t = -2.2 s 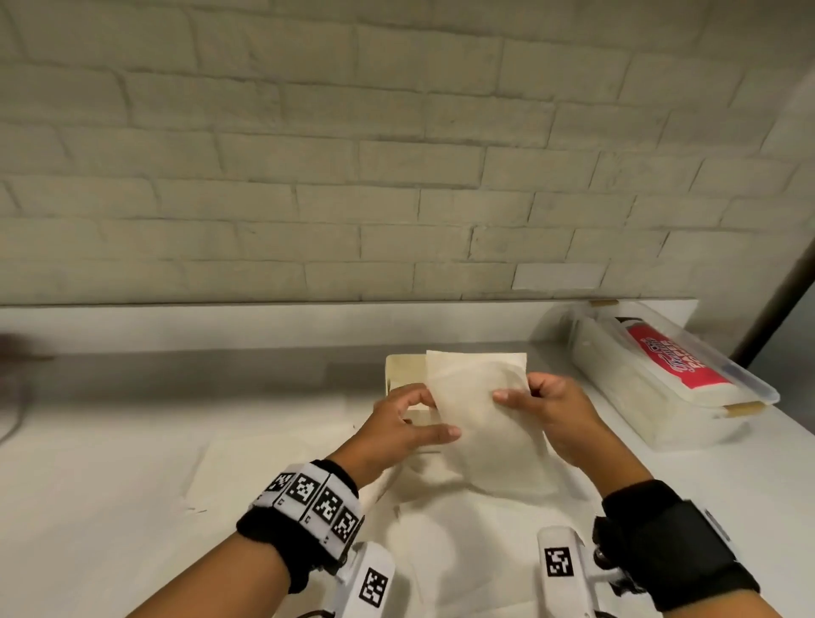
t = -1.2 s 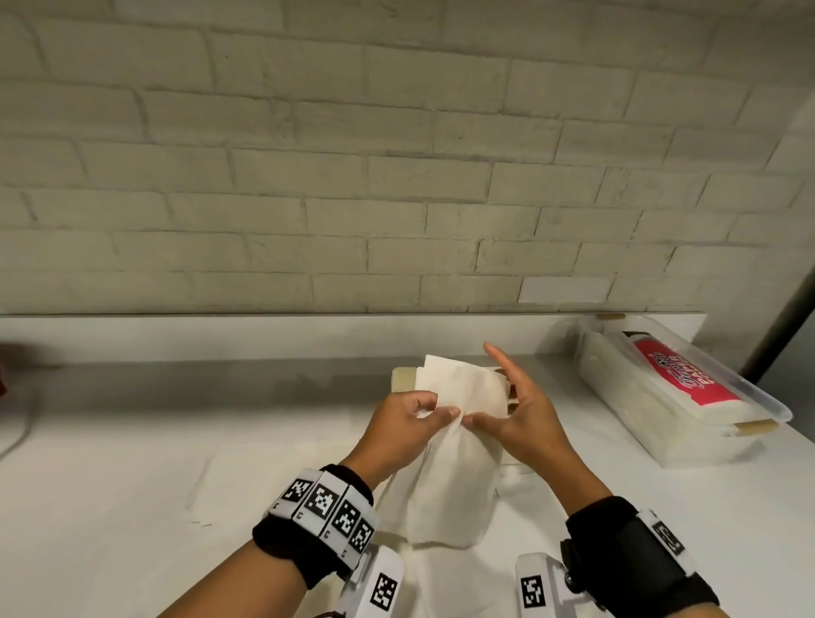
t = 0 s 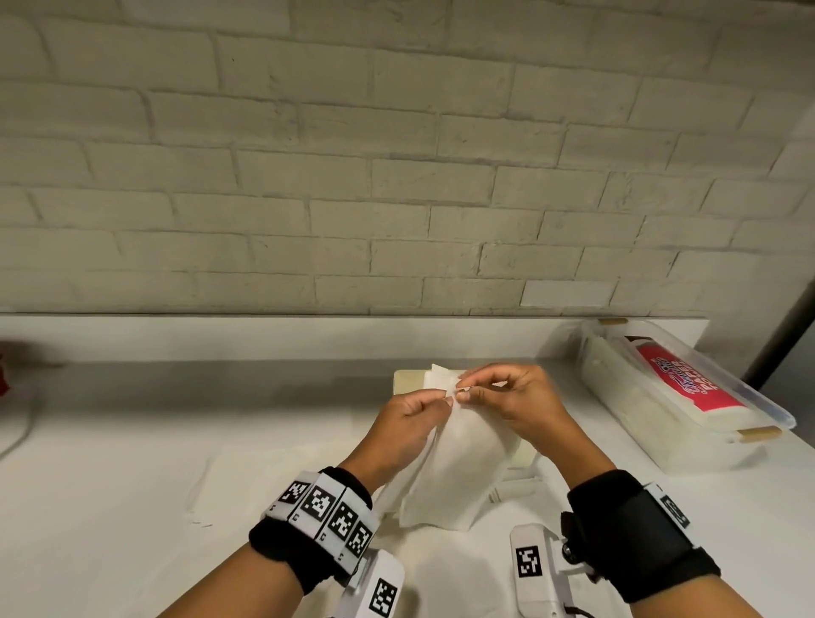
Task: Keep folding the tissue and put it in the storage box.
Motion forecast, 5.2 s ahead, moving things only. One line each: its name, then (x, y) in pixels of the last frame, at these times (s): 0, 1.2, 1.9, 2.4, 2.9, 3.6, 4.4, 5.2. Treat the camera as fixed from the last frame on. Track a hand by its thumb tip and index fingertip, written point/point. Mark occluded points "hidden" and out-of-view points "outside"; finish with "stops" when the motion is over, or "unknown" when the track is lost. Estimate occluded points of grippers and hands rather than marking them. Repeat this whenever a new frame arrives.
stack of folded white tissues: (455, 456) (451, 446) (441, 440) (442, 439) (441, 444) (472, 367) (463, 420) (465, 417)
left hand: (448, 398)/(467, 412) (444, 403)/(450, 363) (429, 367)/(449, 374) (430, 370)/(457, 376) (445, 380)/(458, 386) (422, 367)/(401, 345) (415, 413)/(414, 400) (458, 403)/(447, 391)
right hand: (452, 396)/(460, 390) (443, 373)/(449, 366) (439, 399)/(445, 389) (437, 372)/(441, 368) (448, 385)/(444, 329) (538, 340)/(543, 335) (499, 417)/(499, 419) (490, 406)/(488, 384)

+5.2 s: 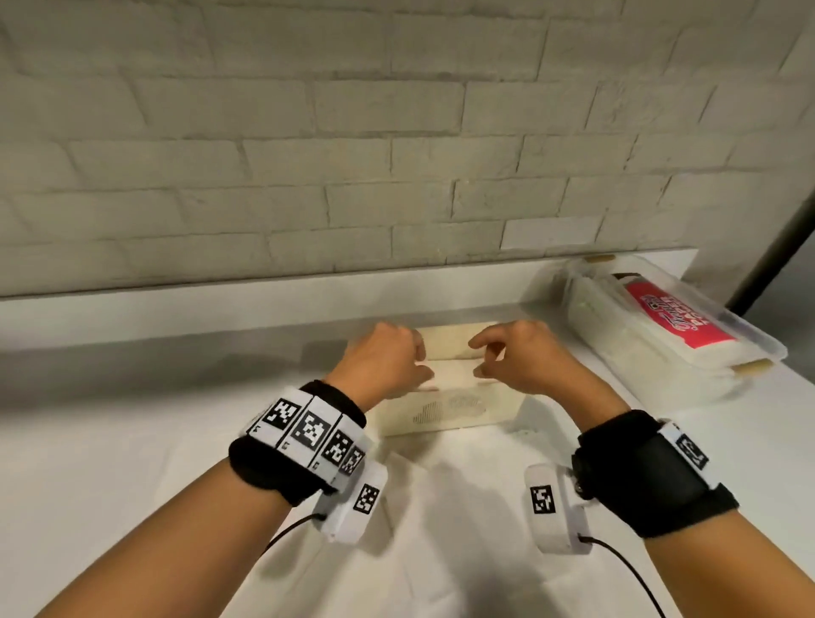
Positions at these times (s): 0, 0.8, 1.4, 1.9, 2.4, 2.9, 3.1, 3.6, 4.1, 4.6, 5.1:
folded white tissue: hidden (441, 543) (471, 502) (518, 448) (463, 433) (547, 375) (574, 382) (568, 396) (537, 395) (514, 403) (554, 467)
white tissue sheet: hidden hidden hidden hidden hidden (538, 593) (538, 593) (538, 593) (475, 586) (482, 601) (407, 603)
left hand: (432, 367)/(421, 353) (419, 516)/(400, 505) (468, 496)/(445, 466) (463, 404)/(472, 399) (463, 371)/(469, 353) (487, 522)/(470, 476) (512, 529)/(496, 477) (436, 500)/(412, 437) (394, 478)/(390, 453) (450, 502)/(435, 488) (420, 419)/(401, 384)
right hand: (469, 366)/(466, 342) (470, 568)/(458, 519) (465, 473)/(460, 443) (507, 375)/(513, 348) (471, 386)/(455, 340) (586, 326)/(576, 325) (609, 344)/(603, 354) (599, 356)/(598, 355) (564, 354)/(564, 354) (545, 356)/(545, 356) (573, 434)/(574, 427)

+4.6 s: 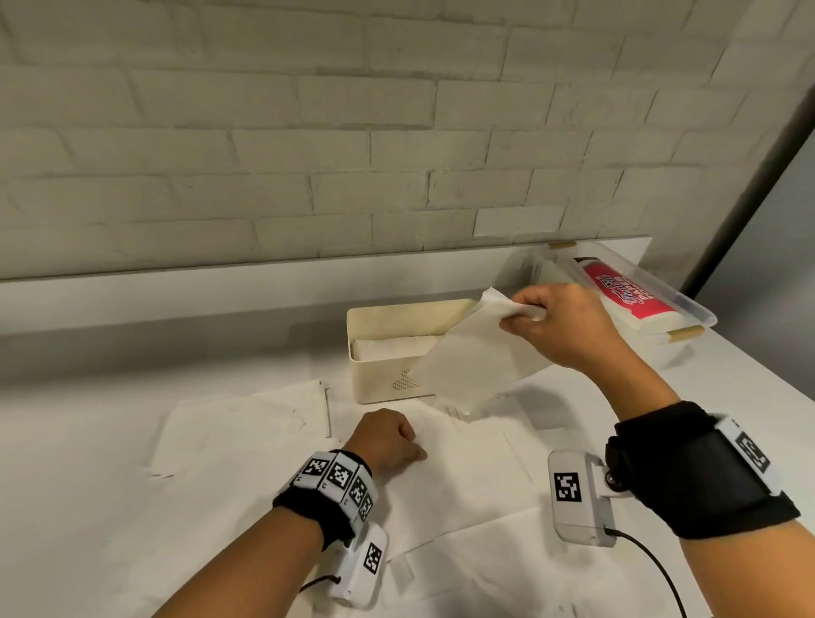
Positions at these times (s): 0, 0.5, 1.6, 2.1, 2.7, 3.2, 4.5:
folded white tissue: (478, 354) (504, 392) (436, 401) (406, 408) (499, 371) (494, 376) (445, 405)
white tissue sheet: (439, 471) (377, 421) (419, 437) (392, 440) hidden hidden hidden
white tissue sheet: hidden hidden hidden hidden (381, 489) (386, 481) (395, 376)
left hand: (426, 455)/(412, 442) (397, 376)/(380, 348) (430, 336)/(447, 326) (404, 339)/(405, 326) (383, 434)/(365, 418) (388, 440)/(376, 435) (409, 305)/(411, 309)
right hand: (502, 313)/(503, 314) (520, 366)/(520, 359) (428, 336)/(445, 311) (405, 343)/(416, 337) (496, 322)/(494, 317) (499, 337)/(497, 331) (440, 348)/(447, 331)

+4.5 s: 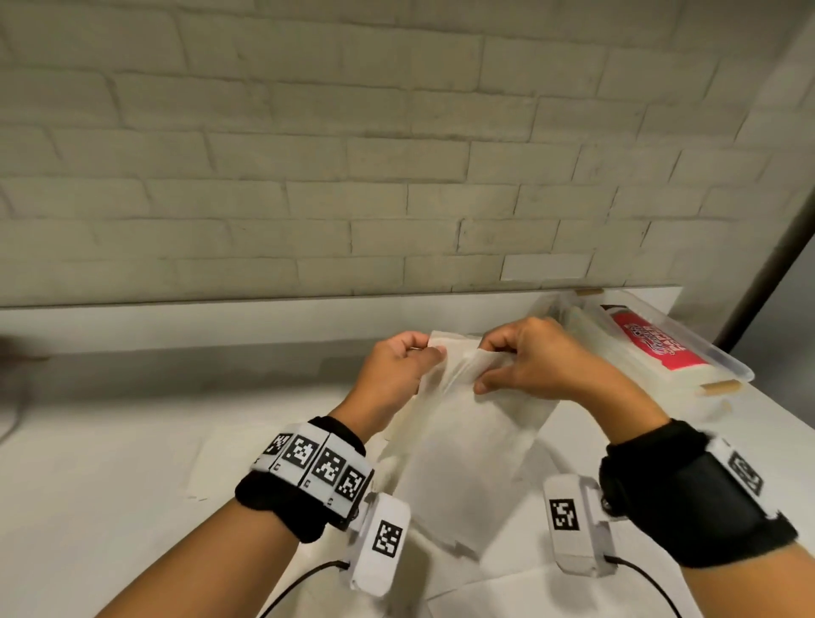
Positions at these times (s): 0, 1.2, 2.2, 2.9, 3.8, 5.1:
folded white tissue: (474, 446) (462, 427) (449, 334) (450, 348) (452, 353) (464, 390)
left hand: (441, 346)/(443, 350) (472, 379)/(472, 350) (388, 329)/(397, 337) (406, 396)/(396, 378) (405, 382)/(403, 378) (421, 489)/(408, 477)
right hand: (471, 389)/(479, 374) (460, 369)/(462, 312) (504, 342)/(483, 344) (488, 387)/(489, 383) (482, 387)/(482, 378) (508, 492)/(505, 469)

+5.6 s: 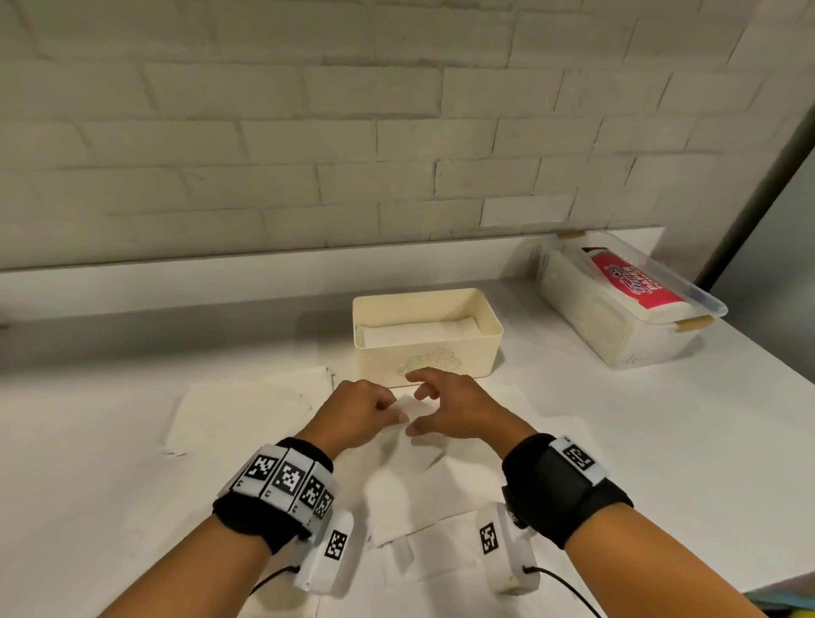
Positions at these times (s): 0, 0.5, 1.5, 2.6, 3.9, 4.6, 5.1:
folded white tissue: (414, 461) (448, 430) (599, 378) (490, 350) (571, 345) (562, 406) (488, 365)
white tissue sheet: hidden (506, 484) (487, 449) (477, 352) hidden hidden hidden
white tissue sheet: hidden hidden hidden hidden (496, 459) (446, 365) (458, 369)
left hand: (404, 410)/(387, 425) (424, 448)/(421, 430) (477, 428)/(461, 418) (471, 318)/(501, 307) (476, 435)/(479, 416) (457, 325)/(448, 321) (477, 311)/(493, 328)
right hand: (406, 430)/(405, 376) (480, 387)/(488, 368) (605, 346)/(613, 352) (487, 302)/(497, 290) (580, 298)/(582, 296) (556, 371)/(561, 359) (484, 313)/(485, 300)

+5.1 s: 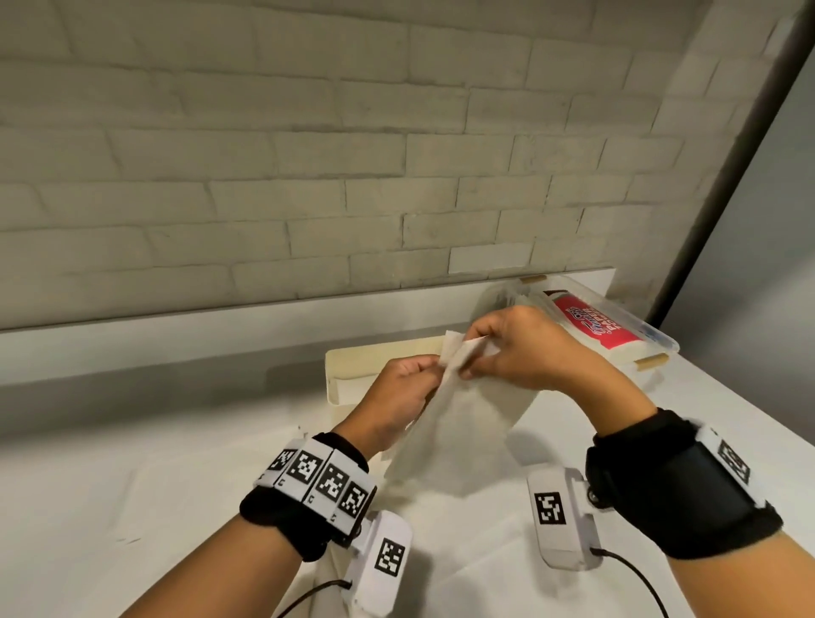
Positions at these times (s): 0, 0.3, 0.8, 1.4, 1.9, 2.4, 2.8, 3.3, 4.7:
folded white tissue: (465, 420) (448, 422) (436, 405) (402, 369) (399, 386) stops
white tissue sheet: hidden hidden hidden hidden hidden hidden (489, 519) (478, 515) (445, 508)
left hand: (451, 365)/(468, 383) (447, 364)/(458, 386) (446, 386)/(438, 368) (353, 357)/(341, 337) (360, 373)/(355, 373) (440, 415)/(430, 397) (476, 507)/(451, 467) (460, 514)/(461, 481) (444, 436)/(458, 439)
right hand: (458, 368)/(458, 356) (450, 362)/(462, 338) (445, 339)/(455, 332) (454, 339)/(444, 334) (432, 379)/(431, 379) (461, 374)/(467, 349) (512, 476)/(514, 446) (507, 493)/(513, 454) (461, 489)/(467, 497)

